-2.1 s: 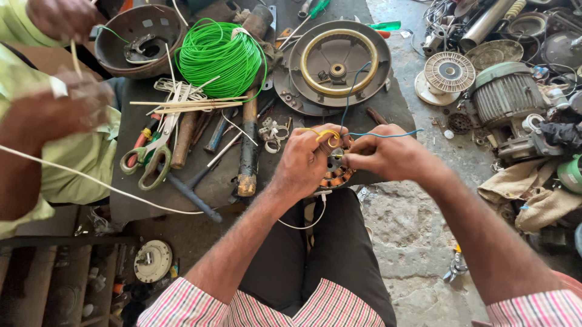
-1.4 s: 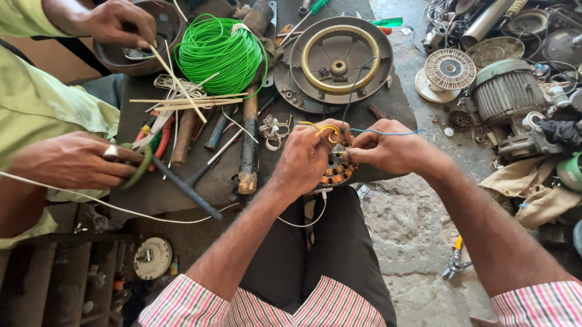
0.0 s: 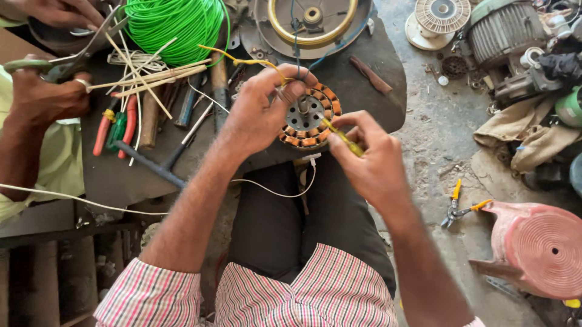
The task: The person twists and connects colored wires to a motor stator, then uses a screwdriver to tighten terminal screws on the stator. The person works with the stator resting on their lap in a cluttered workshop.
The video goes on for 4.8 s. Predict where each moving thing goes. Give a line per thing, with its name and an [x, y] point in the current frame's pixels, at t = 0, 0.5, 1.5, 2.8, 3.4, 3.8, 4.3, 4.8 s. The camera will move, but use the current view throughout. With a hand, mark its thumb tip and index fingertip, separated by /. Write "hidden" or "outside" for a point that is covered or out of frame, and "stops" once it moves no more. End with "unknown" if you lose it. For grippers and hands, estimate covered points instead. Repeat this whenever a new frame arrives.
yellow-handled screwdriver: [346, 140] [334, 133] [336, 116] [346, 137] stops
left hand: [303, 85]/[310, 81] [309, 89]/[312, 83] [310, 91]/[302, 81] [317, 78]/[301, 70] [311, 70]/[303, 65] [306, 67]/[304, 60] [317, 66]/[295, 63] [313, 87]/[310, 79]
right hand: [332, 136]/[336, 123] [320, 127]/[325, 115] [329, 120]/[327, 109] [327, 139]/[343, 116] [326, 138]/[341, 114] [328, 139]/[342, 115] [326, 139]/[340, 113] [332, 140]/[346, 115]

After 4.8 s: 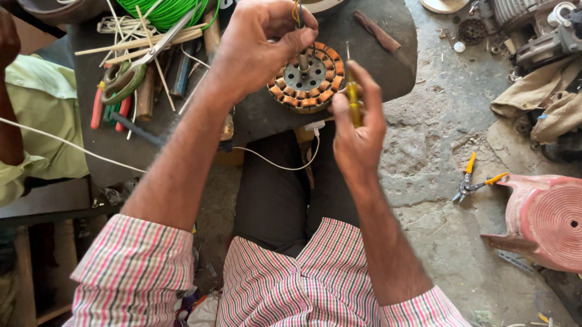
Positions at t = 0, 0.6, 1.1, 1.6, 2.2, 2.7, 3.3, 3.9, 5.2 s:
copper-wound motor stator with shaft and colored wires: [306, 76] [317, 74] [316, 77] [312, 75] [310, 75] [311, 77] [313, 79] [319, 79] [314, 78]
yellow-handled screwdriver: [352, 93] [344, 101] [348, 95] [360, 88] [334, 104] [354, 87] [347, 108] [354, 109] [330, 117]
left hand: [315, 35]/[313, 27] [325, 38]/[318, 29] [319, 48]/[317, 43] [314, 43]/[314, 39] [317, 20]/[319, 20] [319, 20]/[325, 22] [323, 19]/[317, 26] [320, 27]/[319, 31] [320, 21]/[313, 13]
right hand: [338, 97]/[354, 69] [334, 96]/[344, 84] [333, 79]/[337, 76] [349, 71]/[347, 85] [325, 86]/[331, 84] [339, 68]/[340, 79] [342, 91]/[343, 93] [347, 94]/[350, 91] [323, 102]/[332, 97]

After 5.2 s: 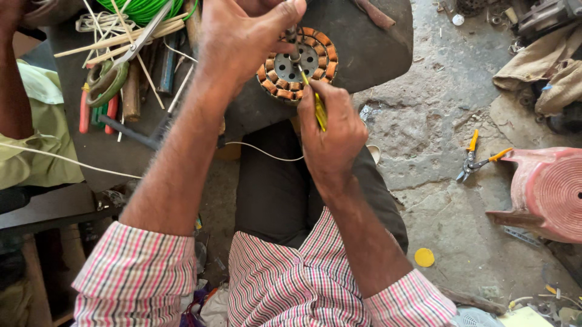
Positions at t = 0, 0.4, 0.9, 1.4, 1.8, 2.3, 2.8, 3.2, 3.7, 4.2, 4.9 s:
yellow-handled screwdriver: [316, 104] [325, 82] [335, 71] [338, 68] [334, 86] [336, 94] [327, 91] [314, 87] [339, 67] [307, 92] [328, 80]
left hand: [297, 1]/outside [293, 10]/[279, 8] [287, 32]/[275, 24] [299, 42]/[287, 27] [303, 47]/[295, 24] [300, 35]/[293, 15] outside/[288, 1] [284, 1]/outside [286, 5]/outside [288, 6]/[289, 4] [293, 8]/[294, 2]
right hand: [307, 88]/[316, 83] [316, 67]/[320, 67] [320, 55]/[319, 62] [332, 53]/[329, 64] [324, 71]/[324, 72] [330, 81]/[329, 83] [314, 82]/[322, 74] [301, 77]/[313, 68] [322, 56]/[322, 60] [295, 81]/[305, 70] [332, 66]/[327, 74]

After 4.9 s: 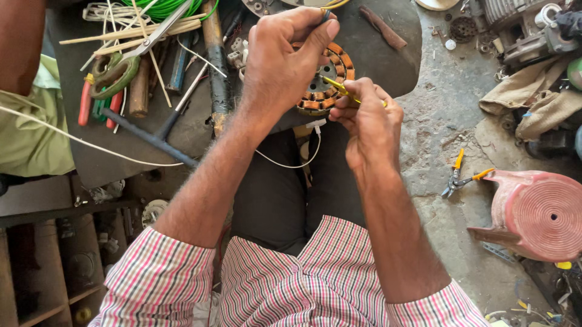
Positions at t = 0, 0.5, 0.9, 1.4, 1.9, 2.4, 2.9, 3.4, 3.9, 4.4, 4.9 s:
copper-wound motor stator with shaft and colored wires: [323, 78] [325, 78] [323, 73] [327, 75] [328, 77] [326, 77] [330, 78] [303, 244] [304, 267] stops
yellow-handled screwdriver: [351, 94] [368, 97] [355, 109] [358, 104] [350, 107] [348, 104] [439, 97] [359, 218] [340, 263] [349, 269] [342, 269]
left hand: [335, 23]/[334, 18] [333, 26]/[330, 23] [330, 20]/[326, 16] [322, 20]/[328, 22] [326, 23]/[335, 26] [332, 31]/[327, 9] [337, 42]/[329, 35] [296, 194]/[310, 205] [300, 227]/[306, 220] [300, 215]/[309, 216] [303, 212]/[308, 215]
right hand: [356, 81]/[350, 88] [373, 84]/[368, 94] [347, 94]/[351, 92] [352, 91]/[356, 90] [341, 96]/[348, 91] [340, 90]/[345, 82] [426, 82]/[436, 74] [354, 234]/[355, 205] [331, 267]/[330, 250] [338, 270]/[336, 251] [330, 271]/[330, 252]

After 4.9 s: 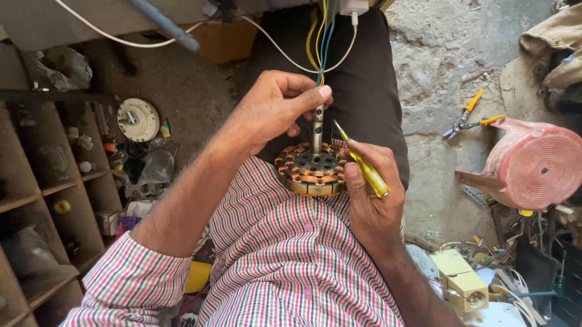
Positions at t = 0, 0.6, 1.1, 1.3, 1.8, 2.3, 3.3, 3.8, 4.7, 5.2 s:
copper-wound motor stator with shaft and colored wires: [315, 167] [311, 169] [310, 172] [310, 166] [306, 166] [308, 163] [305, 165] [305, 164] [303, 165] [312, 159]
yellow-handled screwdriver: [365, 165] [359, 177] [352, 185] [355, 179] [323, 147] [346, 162] [334, 127] [333, 127] [336, 131] [371, 130]
left hand: [325, 91]/[327, 102] [329, 89]/[320, 106] [329, 93]/[318, 110] [331, 90]/[319, 109] [337, 80]/[335, 106] [339, 81]/[339, 103] [344, 87]/[340, 107] [345, 86]/[341, 106] [344, 87]/[340, 109] [330, 86]/[326, 109]
right hand: [350, 166]/[353, 144] [345, 171]/[348, 161] [332, 179]/[337, 163] [330, 183]/[331, 160] [308, 158]/[324, 151] [325, 163]/[334, 153] [314, 131]/[324, 130] [313, 131]/[331, 133] [316, 135]/[332, 131] [346, 132]/[350, 134]

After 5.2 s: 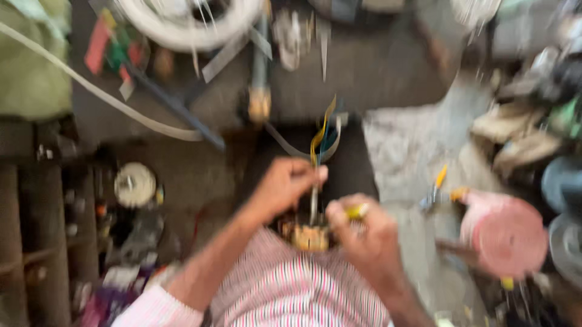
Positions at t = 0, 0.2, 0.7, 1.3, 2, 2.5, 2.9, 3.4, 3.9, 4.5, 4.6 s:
copper-wound motor stator with shaft and colored wires: [309, 232] [313, 246] [313, 241] [302, 236] hidden hidden [294, 247] [308, 241] [306, 238] [295, 241] hidden
yellow-handled screwdriver: [355, 213] [366, 236] [352, 241] [315, 238] [279, 234] [284, 225] [285, 214] [363, 229] [345, 240] [304, 239] [286, 237]
left hand: [323, 177]/[319, 190] [323, 184]/[320, 197] [328, 178]/[323, 196] [332, 180]/[330, 193] [334, 186]/[330, 200] [332, 185]/[329, 199] [328, 183]/[328, 192] [316, 182]/[319, 191] [317, 182]/[320, 190] [326, 184]/[322, 196] [328, 183]/[324, 194]
right hand: [336, 214]/[339, 214] [350, 227]/[352, 227] [335, 238]/[340, 231] [329, 241]/[323, 235] [291, 233]/[295, 226] [289, 230]/[297, 222] [287, 228]/[299, 220] [349, 221]/[348, 222] [327, 240]/[329, 232] [305, 256]/[309, 247] [292, 247]/[298, 239]

